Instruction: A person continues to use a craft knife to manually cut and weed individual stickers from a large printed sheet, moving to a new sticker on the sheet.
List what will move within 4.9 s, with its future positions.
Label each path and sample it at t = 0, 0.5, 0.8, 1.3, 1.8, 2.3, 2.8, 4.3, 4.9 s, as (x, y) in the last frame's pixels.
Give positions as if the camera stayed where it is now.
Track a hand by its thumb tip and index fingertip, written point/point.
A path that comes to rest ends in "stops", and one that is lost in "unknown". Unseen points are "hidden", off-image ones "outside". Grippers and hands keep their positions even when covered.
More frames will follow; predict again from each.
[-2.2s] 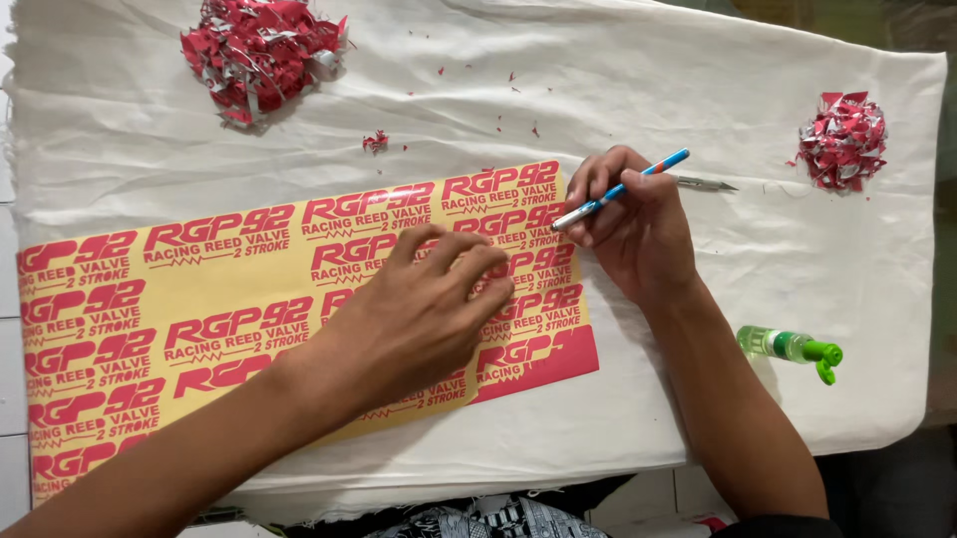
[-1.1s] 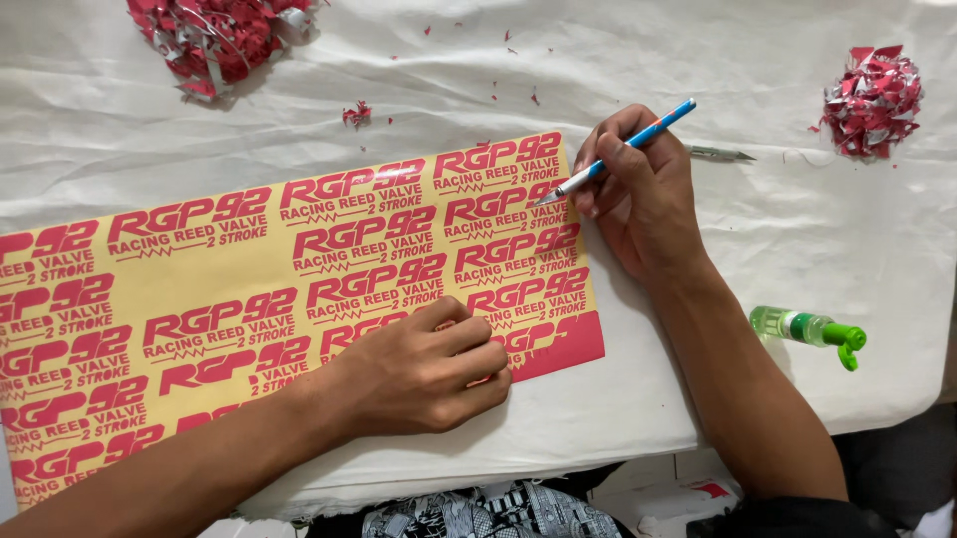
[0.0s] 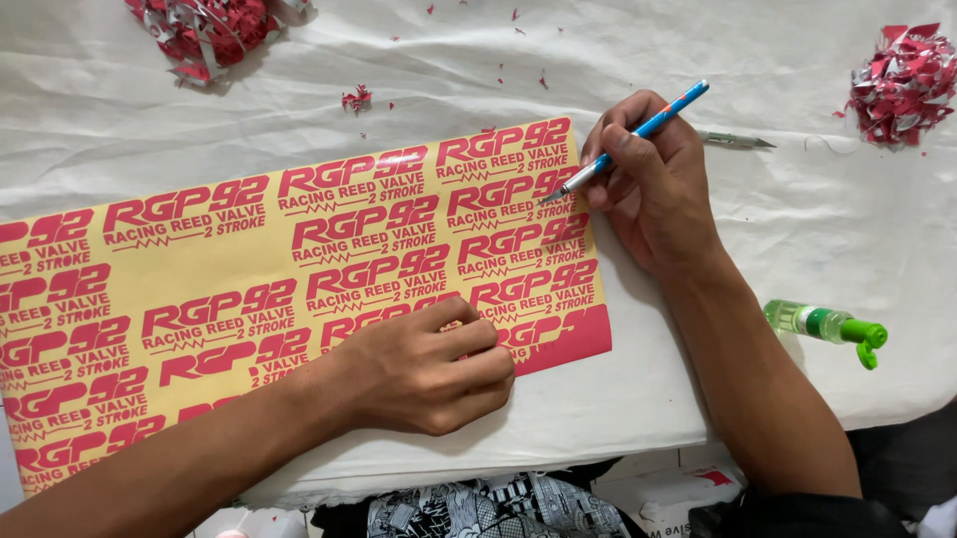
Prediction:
left hand: (513, 373)/(479, 383) (519, 362)/(503, 364) (521, 368)/(504, 365) (518, 366)/(509, 354) (512, 380)/(518, 353) (517, 385)/(522, 347) (502, 418)/(516, 358) (494, 463)/(505, 370) (499, 463)/(493, 364)

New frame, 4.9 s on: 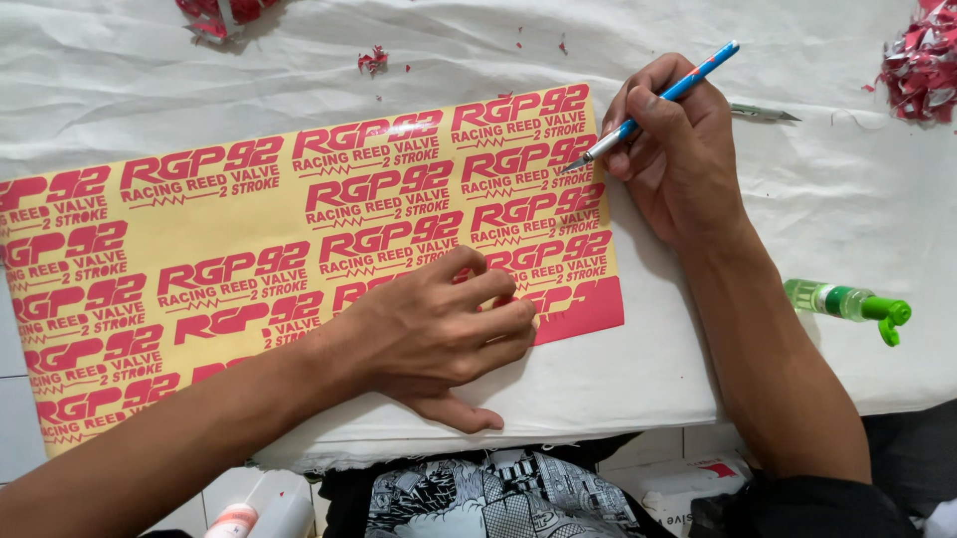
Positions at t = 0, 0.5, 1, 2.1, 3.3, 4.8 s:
blue craft knife: (652, 106) (654, 105) (654, 106) (663, 101) (718, 229) (698, 230)
left hand: (512, 426)/(507, 330) (508, 428)/(522, 328) (505, 430)/(533, 323) (514, 424)/(534, 324) (514, 354)/(553, 314) (574, 359)/(585, 298)
right hand: (633, 89)/(641, 106) (635, 87)/(644, 104) (635, 88)/(644, 105) (642, 85)/(648, 97) (687, 242)/(704, 226) (665, 243)/(687, 239)

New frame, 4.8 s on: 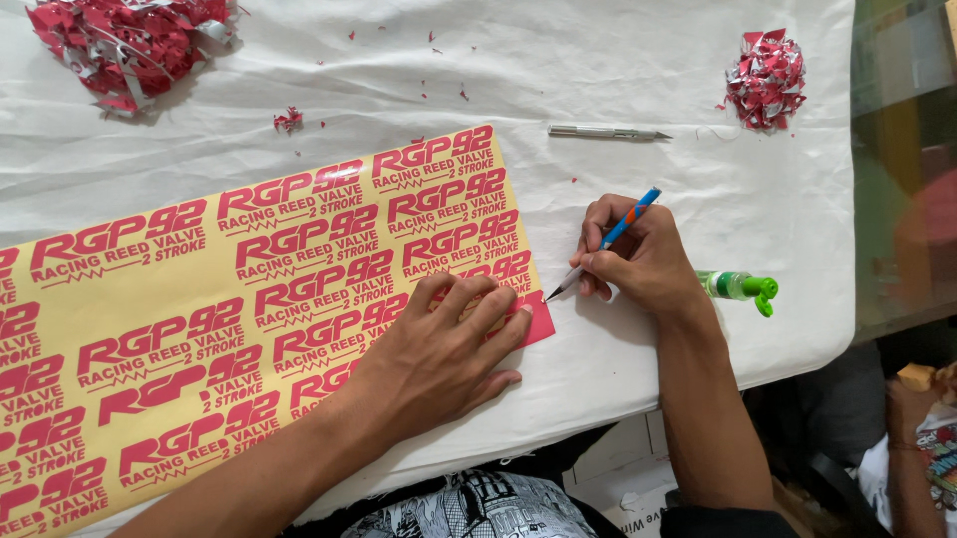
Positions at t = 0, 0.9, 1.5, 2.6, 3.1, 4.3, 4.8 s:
blue craft knife: (606, 242) (596, 256) (621, 243) (557, 228) (552, 227) (560, 230) (649, 210)
left hand: (517, 373)/(518, 315) (557, 383)/(564, 337) (562, 383)/(559, 323) (518, 383)/(539, 342) (537, 381)/(541, 336) (527, 378)/(530, 341) (524, 371)/(518, 348)
right hand: (581, 256)/(598, 251) (573, 272)/(582, 263) (595, 253)/(611, 244) (519, 276)/(530, 237) (511, 276)/(522, 234) (512, 283)/(533, 236) (657, 201)/(623, 207)

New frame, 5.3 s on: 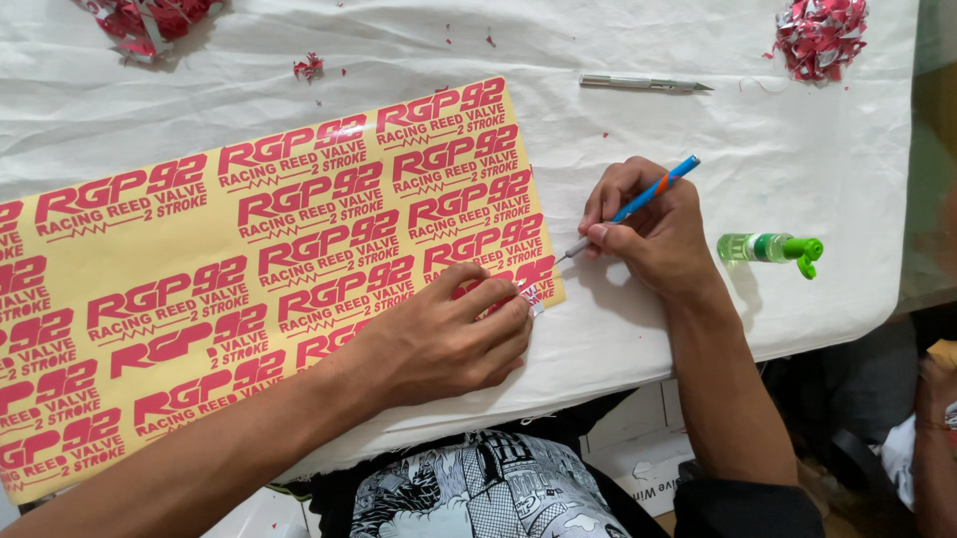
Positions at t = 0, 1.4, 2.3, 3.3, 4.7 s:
blue craft knife: (627, 211) (621, 209) (598, 252) (621, 226) (605, 237)
left hand: (535, 340)/(520, 321) (526, 324)/(513, 316) (527, 325)/(516, 318) (528, 328)/(512, 318) (526, 327)/(500, 325)
right hand: (585, 225)/(610, 217) (580, 221)/(609, 218) (561, 271)/(580, 265) (577, 243)/(606, 235) (565, 255)/(587, 246)

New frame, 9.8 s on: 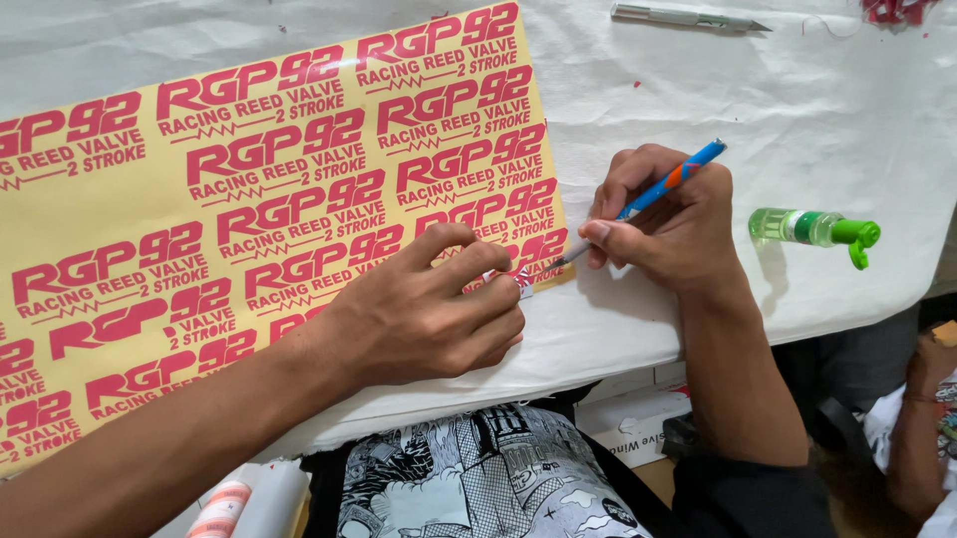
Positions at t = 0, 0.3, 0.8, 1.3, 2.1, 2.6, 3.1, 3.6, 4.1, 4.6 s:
blue craft knife: (636, 205) (624, 209) (617, 214) (620, 211) (620, 214) (609, 221) (624, 214) (606, 210) stops
left hand: (533, 311)/(498, 312) (533, 320)/(493, 309) (530, 315)/(489, 307) (528, 313)/(487, 308) (529, 316)/(484, 307) (530, 316)/(484, 304) (532, 316)/(478, 305) stops
right hand: (579, 225)/(612, 214) (569, 229)/(599, 223) (562, 232)/(590, 227) (566, 234)/(595, 224) (562, 235)/(589, 229) (560, 238)/(584, 233) (571, 234)/(600, 222) (555, 226)/(582, 220) (549, 227)/(577, 220) (552, 233)/(575, 226)

